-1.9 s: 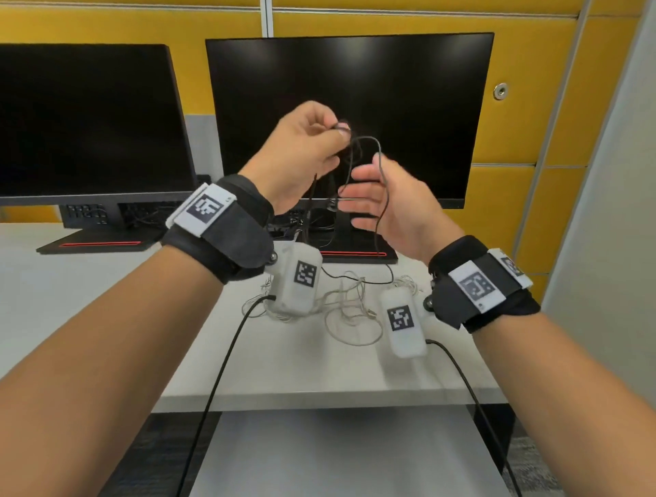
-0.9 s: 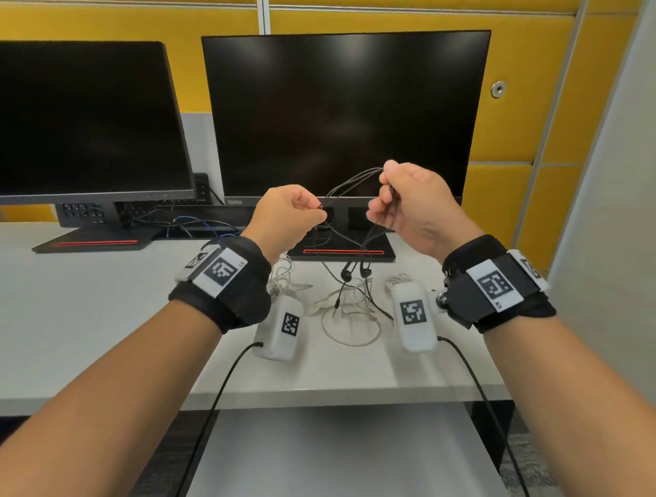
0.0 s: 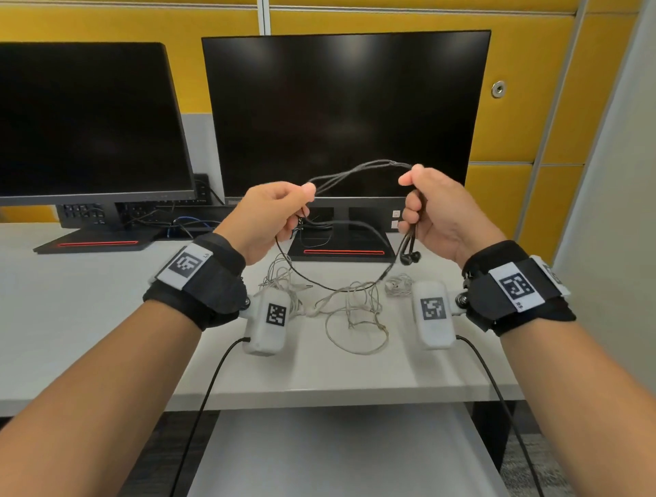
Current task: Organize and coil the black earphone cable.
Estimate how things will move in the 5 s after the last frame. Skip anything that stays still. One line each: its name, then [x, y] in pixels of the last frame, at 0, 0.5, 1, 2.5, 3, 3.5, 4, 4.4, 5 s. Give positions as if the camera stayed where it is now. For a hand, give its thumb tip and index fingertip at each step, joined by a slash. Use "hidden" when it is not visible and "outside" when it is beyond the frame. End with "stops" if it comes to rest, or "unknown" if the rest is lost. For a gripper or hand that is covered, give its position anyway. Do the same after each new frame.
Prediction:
black wired earphones: [351, 220] [351, 220] [358, 237] [343, 241] [346, 246] [343, 253] [342, 254] [343, 244] [342, 238]
left hand: [307, 186]/[316, 202] [321, 206]/[329, 216] [335, 231]/[340, 240] [331, 202]/[337, 208] [348, 217]/[354, 224] [328, 211]/[335, 217] [341, 199]/[355, 210] [337, 200]/[347, 207] [311, 183]/[319, 181]
right hand: [411, 172]/[396, 180] [389, 196]/[379, 195] [377, 215]/[365, 208] [364, 214]/[358, 219] [366, 197]/[359, 200] [349, 221]/[349, 229] [355, 212]/[353, 224] [348, 206]/[348, 217] [354, 228]/[358, 212]

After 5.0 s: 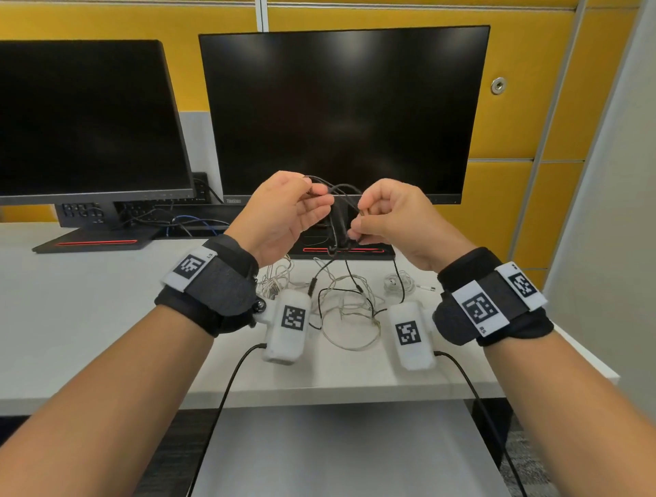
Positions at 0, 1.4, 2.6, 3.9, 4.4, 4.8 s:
black wired earphones: [340, 236] [346, 231] [353, 232] [343, 218] [338, 231] [333, 231]
left hand: [309, 181]/[317, 179] [337, 201]/[342, 227] [350, 182]/[324, 160] [342, 207]/[344, 216] [324, 211]/[329, 217] [327, 192]/[331, 207]
right hand: [352, 225]/[356, 210] [356, 177]/[339, 160] [344, 173]/[329, 187] [354, 168]/[333, 182] [344, 184]/[331, 192] [379, 163]/[367, 177]

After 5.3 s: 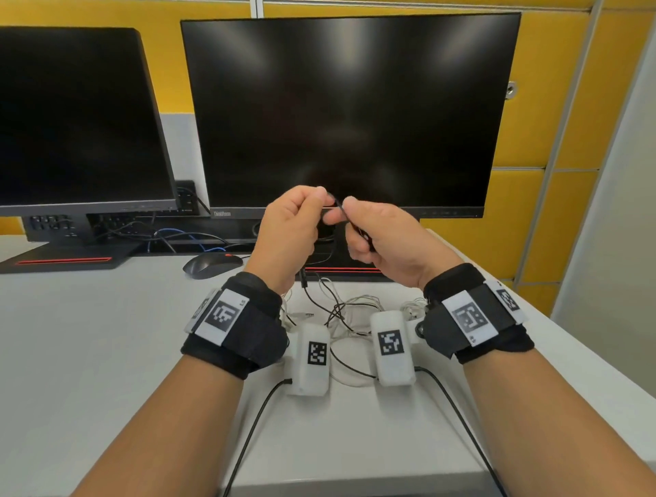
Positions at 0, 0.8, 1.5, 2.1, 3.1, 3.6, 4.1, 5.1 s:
black wired earphones: [343, 231] [352, 220] [383, 211] [362, 215] [342, 209] [387, 203] [404, 201] [377, 211]
white wired earphones: [351, 323] [351, 323] [344, 299] [353, 254] [373, 223] [359, 237] [352, 233] [343, 313]
left hand: [321, 191]/[337, 203] [339, 204]/[349, 223] [346, 214]/[355, 238] [339, 221]/[354, 225] [273, 219]/[278, 204] [355, 224]/[362, 231] [340, 206]/[345, 211] [345, 241]/[348, 232]
right hand: [346, 204]/[324, 223] [361, 177]/[355, 209] [388, 167]/[380, 197] [356, 209]/[357, 227] [404, 181]/[398, 195] [376, 193]/[367, 206] [394, 191]/[388, 203] [383, 178]/[371, 183]

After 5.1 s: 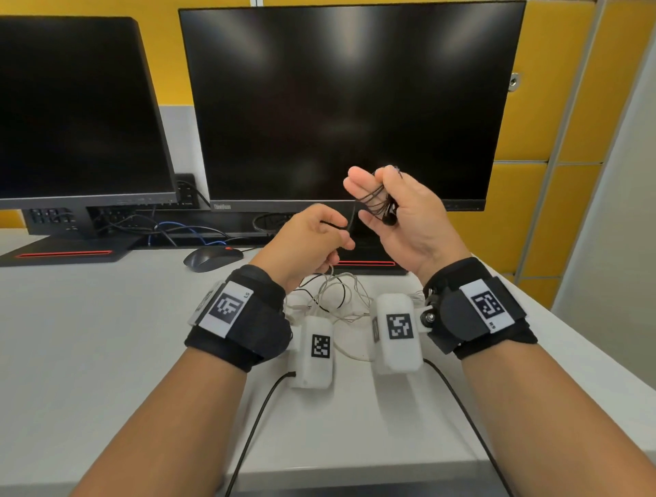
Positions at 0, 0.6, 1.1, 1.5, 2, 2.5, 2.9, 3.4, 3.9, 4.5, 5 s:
black wired earphones: [377, 203] [372, 203] [353, 212] [362, 197] [365, 206] [352, 226] [359, 209] [370, 201] [355, 217] [351, 215] [371, 204]
left hand: [345, 233]/[348, 224] [342, 201]/[353, 215] [336, 189]/[350, 206] [347, 192]/[364, 198] [343, 171]/[353, 229] [345, 195]/[346, 221] [341, 195]/[346, 215] [340, 205]/[350, 206] [343, 192]/[356, 199] [354, 227]/[356, 215] [355, 225]/[357, 218]
right hand: [384, 169]/[372, 174] [372, 172]/[356, 187] [355, 179]/[355, 217] [362, 180]/[347, 201] [368, 175]/[362, 198] [349, 201]/[338, 202] [364, 194]/[352, 198] [372, 186]/[362, 192] [356, 200]/[347, 202] [357, 197]/[346, 200] [378, 188]/[369, 183]

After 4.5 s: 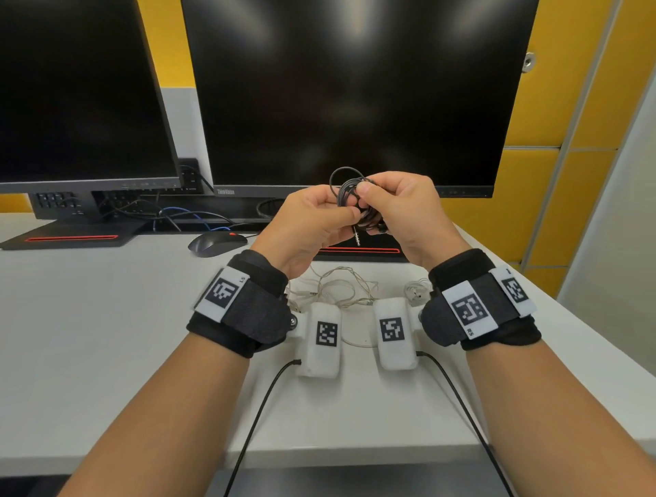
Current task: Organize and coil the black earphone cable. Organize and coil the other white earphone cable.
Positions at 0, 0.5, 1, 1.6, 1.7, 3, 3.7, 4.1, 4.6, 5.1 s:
black wired earphones: [356, 201] [375, 189] [359, 194] [360, 191] [358, 193] [366, 191] [358, 198] [363, 213] [398, 247] [383, 272]
white wired earphones: [343, 290] [343, 290] [343, 290] [343, 290] [343, 290] [343, 290] [343, 290] [343, 290] [360, 318] [348, 303]
left hand: [358, 213]/[360, 201] [359, 211]/[362, 204] [329, 178]/[336, 175] [362, 192]/[369, 195] [353, 194]/[363, 199] [356, 195]/[361, 183] [352, 201]/[353, 193] [355, 215]/[365, 210] [384, 310]/[381, 303] [359, 277]/[362, 277]
right hand: [361, 182]/[351, 185] [384, 174]/[374, 168] [362, 180]/[349, 180] [369, 172]/[360, 171] [363, 174]/[354, 173] [366, 181]/[357, 179] [361, 186]/[369, 175] [364, 211]/[358, 199] [396, 238]/[391, 241] [394, 254]/[390, 254]

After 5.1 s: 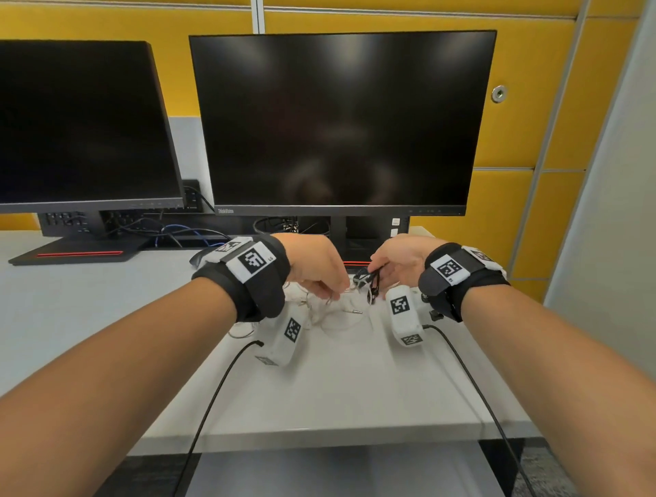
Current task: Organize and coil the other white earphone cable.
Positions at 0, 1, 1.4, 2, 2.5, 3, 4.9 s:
white wired earphones: [333, 307] [334, 241] [329, 210] [330, 223] [327, 232] [340, 231] [347, 233]
left hand: [344, 286]/[347, 286] [359, 194]/[349, 197] [317, 139]/[332, 143] [302, 178]/[333, 199] [338, 221]/[338, 216] [346, 221]/[350, 240] [315, 200]/[310, 216]
right hand: [377, 266]/[374, 266] [354, 192]/[343, 199] [340, 200]/[335, 205] [342, 193]/[329, 209] [337, 203]/[323, 206] [352, 201]/[345, 210] [388, 200]/[385, 205]

